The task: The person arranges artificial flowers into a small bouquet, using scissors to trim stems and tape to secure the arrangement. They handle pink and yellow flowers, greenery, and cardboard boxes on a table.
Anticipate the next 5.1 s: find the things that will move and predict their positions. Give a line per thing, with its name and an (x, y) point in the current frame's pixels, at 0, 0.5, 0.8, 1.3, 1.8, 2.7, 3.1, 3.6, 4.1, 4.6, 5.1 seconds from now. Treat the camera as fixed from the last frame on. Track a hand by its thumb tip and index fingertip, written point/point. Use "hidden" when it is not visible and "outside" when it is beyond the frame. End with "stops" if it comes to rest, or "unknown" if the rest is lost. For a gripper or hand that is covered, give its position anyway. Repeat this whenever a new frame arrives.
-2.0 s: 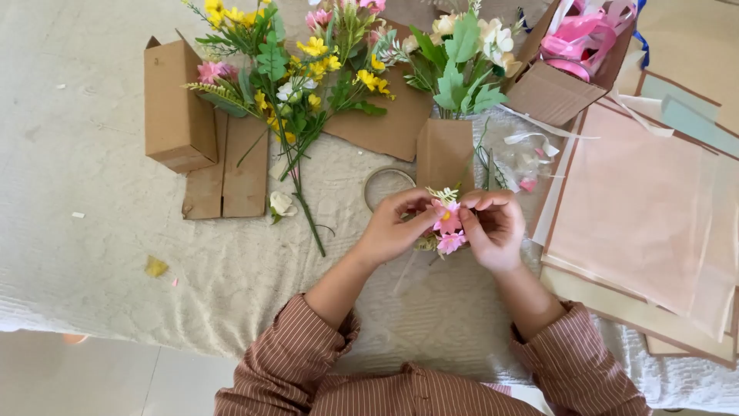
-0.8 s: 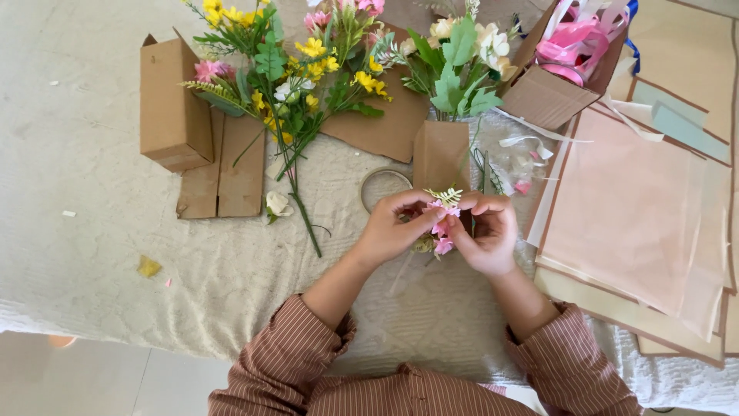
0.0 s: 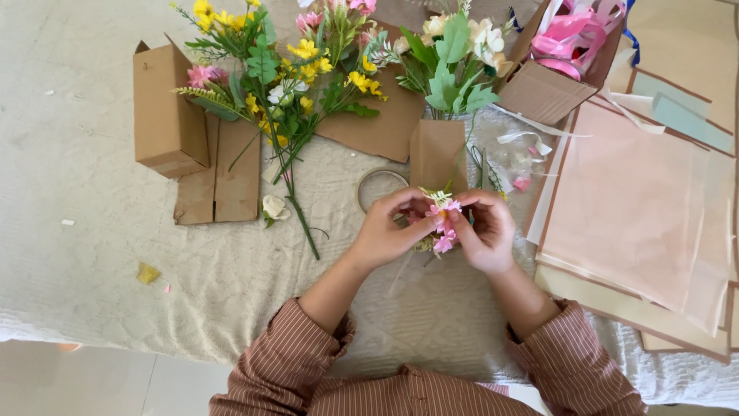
left hand: (445, 221)/(439, 207) (441, 218)/(439, 215) (446, 227)/(441, 212) (446, 218)/(440, 207) (436, 212)/(434, 209) (435, 207)/(436, 204) (433, 207)/(437, 203) (442, 210)/(442, 193) (439, 212)/(443, 198) (438, 230)/(427, 179) (426, 225)/(422, 195)
right hand: (452, 212)/(462, 201) (456, 209)/(450, 218) (450, 219)/(447, 209) (440, 219)/(446, 204) (436, 218)/(441, 203) (448, 210)/(444, 204) (446, 207)/(448, 200) (437, 215)/(439, 201) (437, 213)/(441, 203) (472, 209)/(464, 201) (475, 210)/(492, 200)

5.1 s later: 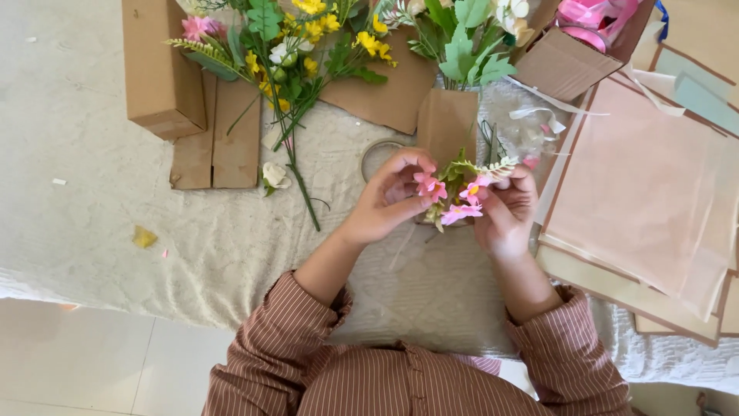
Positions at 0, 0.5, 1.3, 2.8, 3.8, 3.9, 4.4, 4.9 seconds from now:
left hand: (435, 200)/(432, 169) (437, 205)/(430, 163) (436, 186)/(432, 165) (452, 199)/(446, 178) (448, 192)/(455, 177) (448, 193)/(450, 173) (447, 189)/(440, 179) (440, 179)/(432, 167)
right hand: (484, 187)/(502, 178) (499, 203)/(531, 184) (485, 229)/(488, 236) (475, 188)/(466, 180) (460, 192)/(494, 183) (458, 194)/(492, 185) (454, 195)/(486, 182) (450, 184)/(489, 170)

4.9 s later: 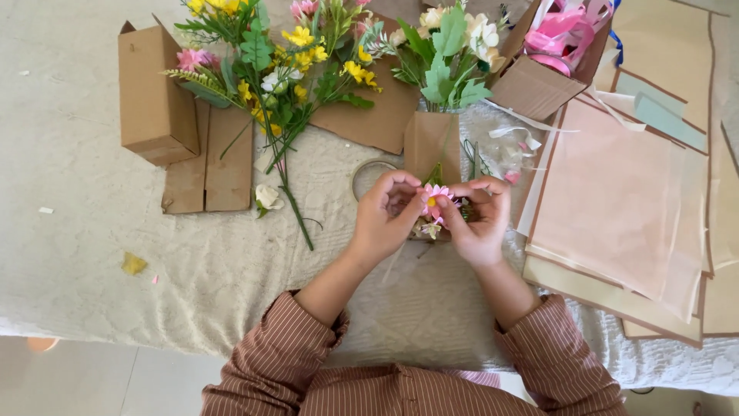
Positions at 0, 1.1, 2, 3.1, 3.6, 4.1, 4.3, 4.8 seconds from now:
left hand: (426, 195)/(418, 184) (438, 203)/(430, 187) (440, 203)/(414, 198) (444, 207)/(439, 185) (436, 202)/(446, 192) (440, 202)/(440, 190) (440, 201)/(442, 188) (438, 201)/(446, 182)
right hand: (436, 200)/(472, 185) (437, 203)/(472, 190) (441, 206)/(472, 199) (447, 194)/(444, 187) (447, 198)/(449, 179) (447, 199)/(447, 182) (447, 200)/(446, 182) (449, 200)/(451, 185)

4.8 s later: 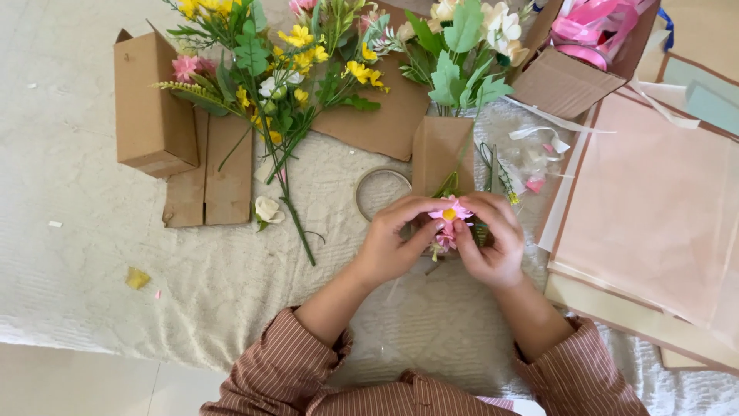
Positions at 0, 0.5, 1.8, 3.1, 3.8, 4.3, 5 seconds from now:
left hand: (444, 220)/(453, 200) (444, 221)/(447, 196) (439, 224)/(446, 212) (445, 225)/(443, 213) (437, 218)/(452, 207) (444, 220)/(444, 206) (445, 219)/(440, 203)
right hand: (458, 218)/(461, 201) (458, 218)/(456, 201) (454, 219)/(455, 212) (460, 215)/(453, 209) (443, 223)/(452, 207) (460, 213)/(454, 217) (452, 218)/(454, 216)

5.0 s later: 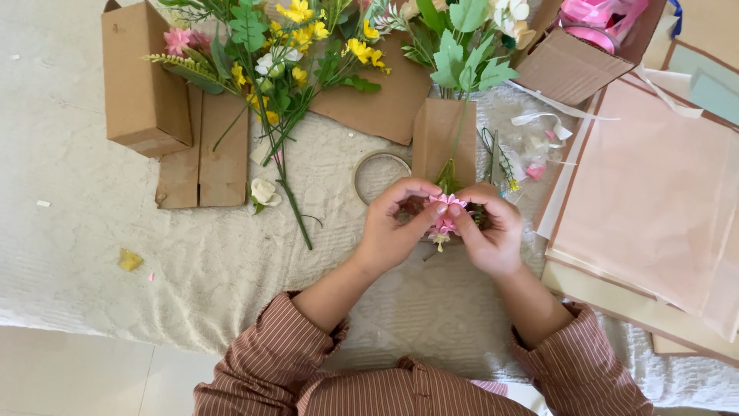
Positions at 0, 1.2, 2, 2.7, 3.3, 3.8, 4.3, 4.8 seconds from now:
small pink artificial flower bouquet: (445, 215) (446, 212) (440, 215) (453, 215) (459, 215) (451, 216) (447, 229) (438, 232)
left hand: (445, 205)/(440, 189) (445, 206)/(445, 196) (432, 194)/(425, 178) (438, 209)/(431, 185) (442, 211)/(446, 188) (439, 204)/(444, 197) (436, 191)/(439, 183) (423, 180)/(424, 178)
right hand: (452, 205)/(454, 203) (456, 205)/(463, 186) (442, 211)/(444, 193) (453, 213)/(467, 180) (467, 208)/(476, 179) (459, 200)/(468, 175) (450, 205)/(444, 195) (452, 221)/(440, 214)

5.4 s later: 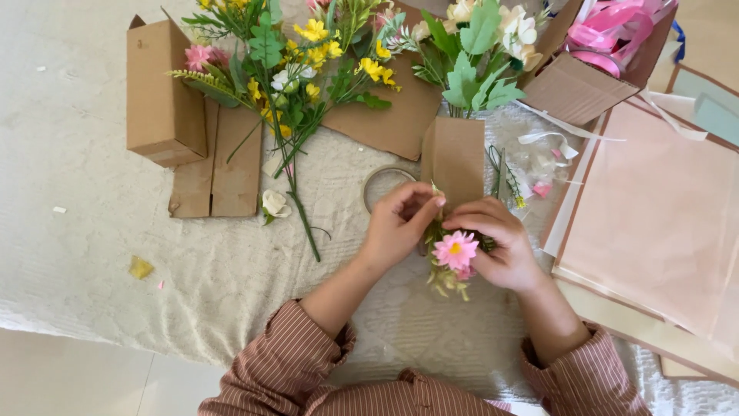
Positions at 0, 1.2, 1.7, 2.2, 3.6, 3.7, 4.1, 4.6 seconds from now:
left hand: (442, 200)/(441, 192) (471, 242)/(448, 209) (463, 245)/(462, 217) (462, 246)/(460, 217) (471, 244)/(467, 233) stops
right hand: (455, 238)/(443, 227) (474, 227)/(471, 221) (475, 214)/(475, 207) (468, 211)/(472, 205) (467, 219)/(475, 190) (467, 220)/(478, 186) (463, 219)/(473, 185) (462, 219)/(461, 199)

